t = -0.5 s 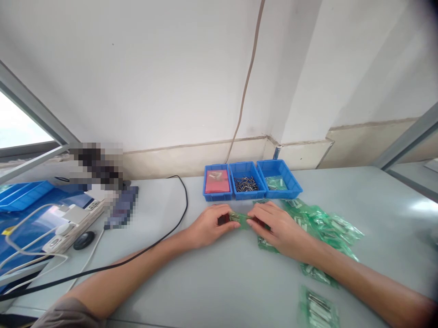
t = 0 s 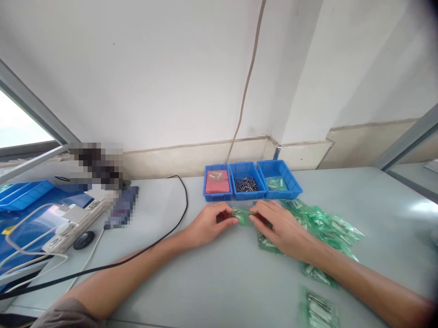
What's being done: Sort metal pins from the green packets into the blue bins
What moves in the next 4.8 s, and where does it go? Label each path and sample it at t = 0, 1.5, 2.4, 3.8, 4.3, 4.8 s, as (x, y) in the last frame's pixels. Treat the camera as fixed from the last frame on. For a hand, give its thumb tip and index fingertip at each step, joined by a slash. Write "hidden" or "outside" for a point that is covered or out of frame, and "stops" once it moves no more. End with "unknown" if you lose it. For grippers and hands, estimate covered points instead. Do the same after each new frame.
green packet of metal pins: (242, 217) (246, 218) (242, 217) (273, 185) (278, 184) (278, 184)
left hand: (238, 220)/(231, 222) (238, 229)/(240, 205) (236, 218)/(227, 225) (235, 219)/(237, 218) (234, 217)/(235, 220) (234, 217)/(235, 221)
right hand: (253, 217)/(253, 222) (254, 211)/(254, 211) (253, 216)/(250, 220) (276, 191)/(271, 191) (255, 229)/(253, 216) (255, 220)/(259, 222)

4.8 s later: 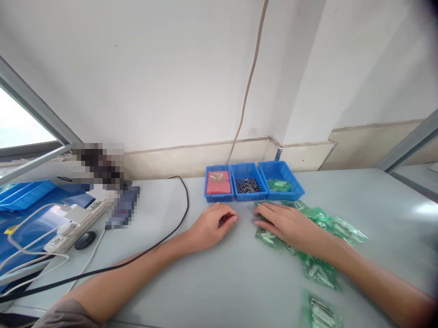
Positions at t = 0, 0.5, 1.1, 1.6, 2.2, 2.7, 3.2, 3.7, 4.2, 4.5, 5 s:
green packet of metal pins: hidden hidden (266, 222) (264, 221) (262, 219) (262, 219) (261, 219) (259, 218) (253, 224) (249, 224) (247, 223)
green packet of metal pins: (270, 238) (267, 234) (266, 233) (264, 228) (262, 225) (261, 223) (260, 223) (259, 221) (251, 227) (247, 226) (247, 224)
left hand: (236, 218)/(236, 222) (236, 218)/(236, 222) (235, 218)/(236, 222) (235, 219)/(235, 222) (235, 218)/(236, 222) (236, 218)/(236, 222) (236, 218)/(236, 221) (237, 223)/(238, 219) (245, 237)/(240, 226) (246, 237)/(240, 229) (239, 226)/(232, 231)
right hand: (256, 222)/(260, 223) (259, 219)/(257, 220) (259, 235)/(266, 219) (258, 234)/(258, 219) (256, 231)/(255, 216) (255, 228)/(255, 216) (256, 227)/(252, 210) (256, 220)/(249, 216) (254, 226)/(250, 225) (254, 226)/(256, 229) (254, 227)/(256, 227)

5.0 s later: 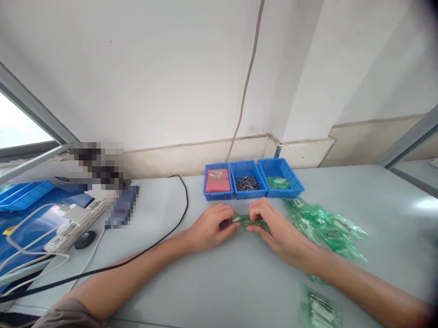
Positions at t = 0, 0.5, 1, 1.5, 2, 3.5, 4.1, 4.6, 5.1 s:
green packet of metal pins: (246, 220) (246, 215) (244, 215) (244, 210) (242, 211) (240, 215) stops
green packet of metal pins: (246, 222) (245, 217) (243, 217) (242, 214) (240, 213) (238, 221) stops
green packet of metal pins: hidden (247, 219) (246, 218) (245, 217) (249, 237) stops
left hand: (238, 224)/(231, 229) (237, 220)/(232, 222) (240, 223)/(237, 217) (234, 214)/(236, 210) (236, 219)/(240, 204) (230, 215)/(234, 203) (234, 216)/(231, 223) (237, 221)/(233, 224) (232, 222)/(239, 204)
right hand: (253, 224)/(255, 225) (251, 222)/(248, 218) (254, 219)/(252, 216) (257, 211)/(250, 211) (255, 213)/(250, 209) (257, 215)/(249, 219) (253, 215)/(253, 216) (252, 221)/(248, 218) (254, 218)/(250, 218)

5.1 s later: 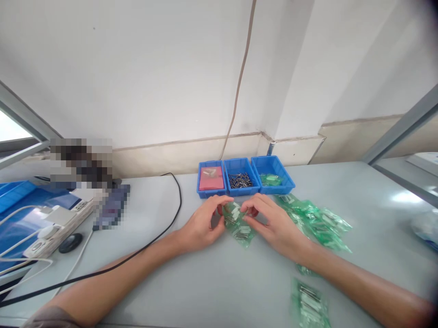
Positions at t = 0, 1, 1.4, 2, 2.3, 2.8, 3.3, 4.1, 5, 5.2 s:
green packet of metal pins: (234, 212) (234, 214) (234, 213) (233, 212) (234, 216) (236, 215) (237, 213) (269, 179) stops
left hand: (225, 219)/(233, 201) (227, 215)/(228, 217) (229, 219)/(229, 218) (230, 222)/(230, 220) (232, 226)/(233, 214) (225, 216)/(231, 205) (228, 215)/(229, 221) (231, 221)/(236, 212) (222, 209)/(226, 209) (223, 212)/(225, 208)
right hand: (247, 214)/(244, 215) (245, 216)/(245, 218) (246, 219)/(247, 219) (241, 221)/(240, 220) (242, 219)/(243, 226) (249, 212)/(245, 216) (244, 215)/(243, 216) (273, 181)/(270, 183) (243, 230)/(240, 228) (242, 228)/(235, 227)

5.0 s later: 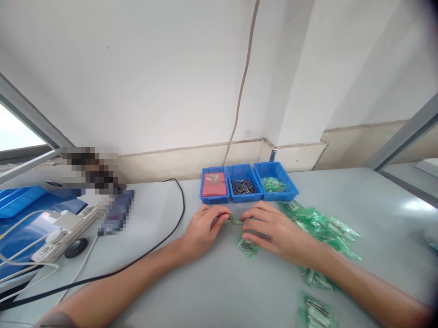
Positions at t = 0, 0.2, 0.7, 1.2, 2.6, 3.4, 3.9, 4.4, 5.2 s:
left hand: (225, 216)/(229, 216) (226, 218)/(229, 215) (229, 224)/(235, 219) (232, 224)/(233, 225) (232, 225)/(231, 225) (236, 229)/(227, 233) (234, 227)/(233, 227) (234, 227)/(233, 229) (232, 221)/(224, 230)
right hand: (247, 237)/(244, 236) (246, 235)/(238, 234) (248, 222)/(242, 221) (247, 222)/(246, 228) (246, 219)/(246, 224) (244, 225)/(242, 225) (245, 223)/(248, 232) (245, 223)/(247, 230) (247, 224)/(242, 225)

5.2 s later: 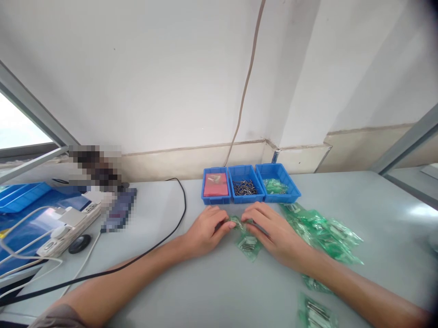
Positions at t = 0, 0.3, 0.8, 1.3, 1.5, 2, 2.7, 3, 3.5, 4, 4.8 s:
green packet of metal pins: (237, 222) (242, 221) (239, 224) (238, 224) (237, 224) (238, 220) (237, 222) (239, 223) (242, 228) (234, 217) (278, 185)
left hand: (233, 222)/(225, 230) (236, 228)/(233, 220) (235, 234)/(240, 218) (231, 223)/(229, 230) (233, 225)/(228, 231) (233, 225)/(233, 225) (229, 216)/(227, 228) (236, 232)/(235, 212) (234, 231)/(242, 215) (229, 217)/(227, 228) (242, 251)/(253, 243)
right hand: (248, 225)/(243, 226) (251, 219)/(251, 227) (248, 219)/(250, 230) (247, 221)/(243, 223) (244, 227)/(244, 228) (249, 220)/(244, 223) (248, 223)/(246, 228) (250, 216)/(253, 230) (250, 217)/(256, 232) (252, 223)/(245, 217) (290, 184)/(280, 181)

